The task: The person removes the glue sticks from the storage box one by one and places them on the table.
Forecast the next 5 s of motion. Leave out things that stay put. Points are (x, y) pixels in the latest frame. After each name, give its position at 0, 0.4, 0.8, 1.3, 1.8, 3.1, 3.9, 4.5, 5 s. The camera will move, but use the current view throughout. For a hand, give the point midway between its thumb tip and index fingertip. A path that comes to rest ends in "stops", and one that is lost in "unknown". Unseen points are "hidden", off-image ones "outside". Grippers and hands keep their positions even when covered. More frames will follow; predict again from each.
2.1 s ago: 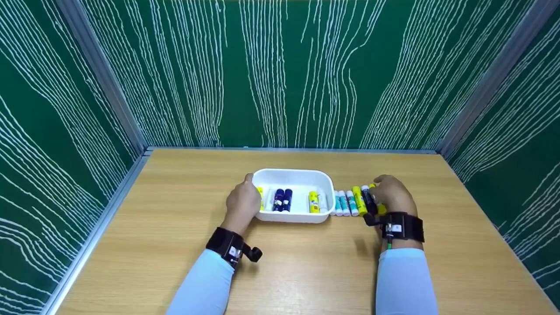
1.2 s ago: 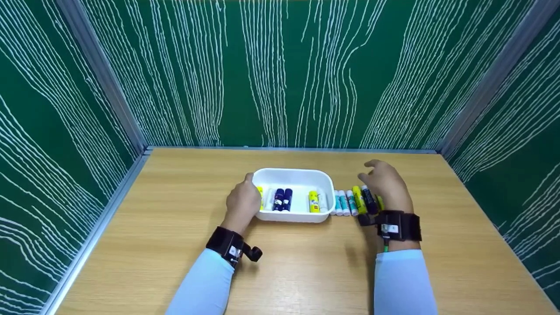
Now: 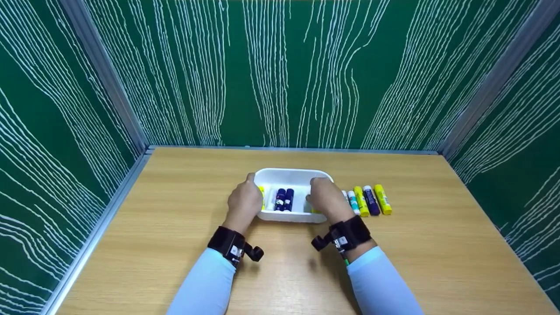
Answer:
yellow glue stick: (311, 202) (307, 201) (304, 202) (303, 201) (306, 197) (348, 180) (368, 180) (378, 183) (384, 187)
right hand: (320, 189) (317, 198) (312, 199) (311, 197) (313, 190) (355, 171) (377, 170) (387, 175) (394, 181)

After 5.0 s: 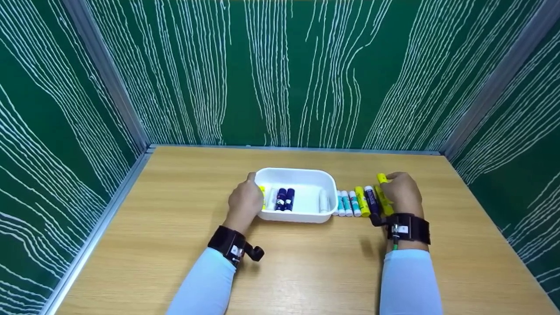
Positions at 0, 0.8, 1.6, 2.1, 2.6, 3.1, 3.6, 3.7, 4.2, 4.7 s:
yellow glue stick: (386, 187) (389, 196) stops
right hand: (395, 181) (401, 190) (395, 194) (396, 191) (396, 191) (397, 190) (388, 170) (380, 167) (351, 174) (341, 182)

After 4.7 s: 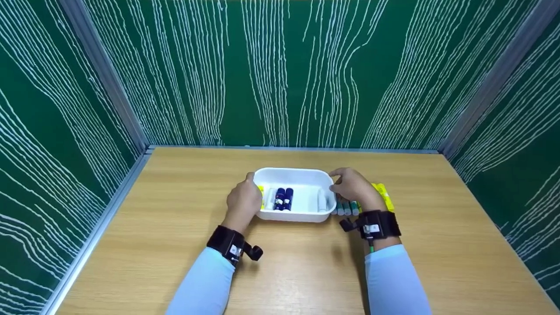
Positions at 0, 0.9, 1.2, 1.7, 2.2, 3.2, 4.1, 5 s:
white glue stick: (322, 201) (322, 201) (322, 201) (322, 201) (320, 197) (314, 189) (268, 172) (236, 183)
left hand: (263, 177) (303, 173) (319, 183) (328, 190) (336, 193) (327, 182) (280, 162) (248, 171)

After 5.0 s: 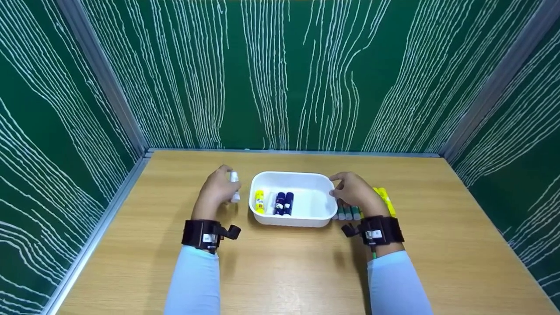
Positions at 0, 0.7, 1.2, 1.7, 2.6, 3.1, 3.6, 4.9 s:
white glue stick: (235, 187) (242, 203) (246, 204) stops
left hand: (248, 175) (256, 193) (260, 194) (262, 191) (257, 188) (264, 171) (297, 186) (308, 197)

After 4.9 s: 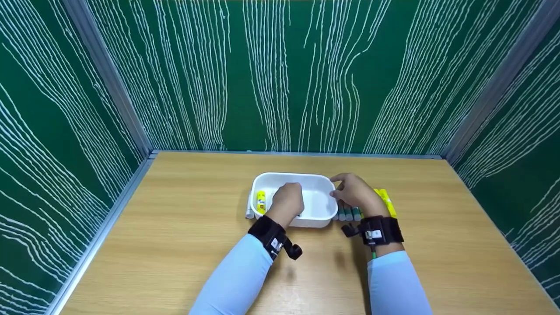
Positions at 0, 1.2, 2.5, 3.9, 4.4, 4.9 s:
dark blue glue stick: hidden (289, 187) (245, 178) (243, 201) stops
left hand: (309, 198) (301, 179) (258, 167) (257, 189) stops

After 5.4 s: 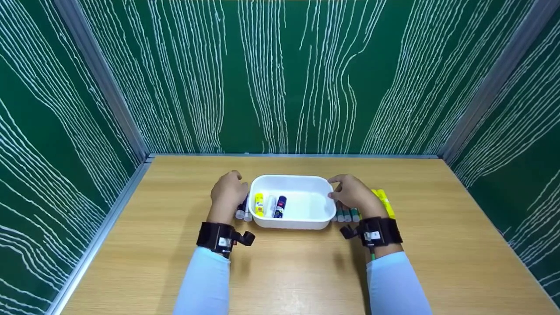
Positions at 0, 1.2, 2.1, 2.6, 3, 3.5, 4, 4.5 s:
dark blue glue stick: (280, 207) (280, 207) (285, 204) (288, 203) (288, 203) (288, 203) (289, 202) (284, 194)
left hand: (254, 179) (292, 193) (297, 201) (301, 197) (301, 198) (300, 201) (301, 196) (297, 185)

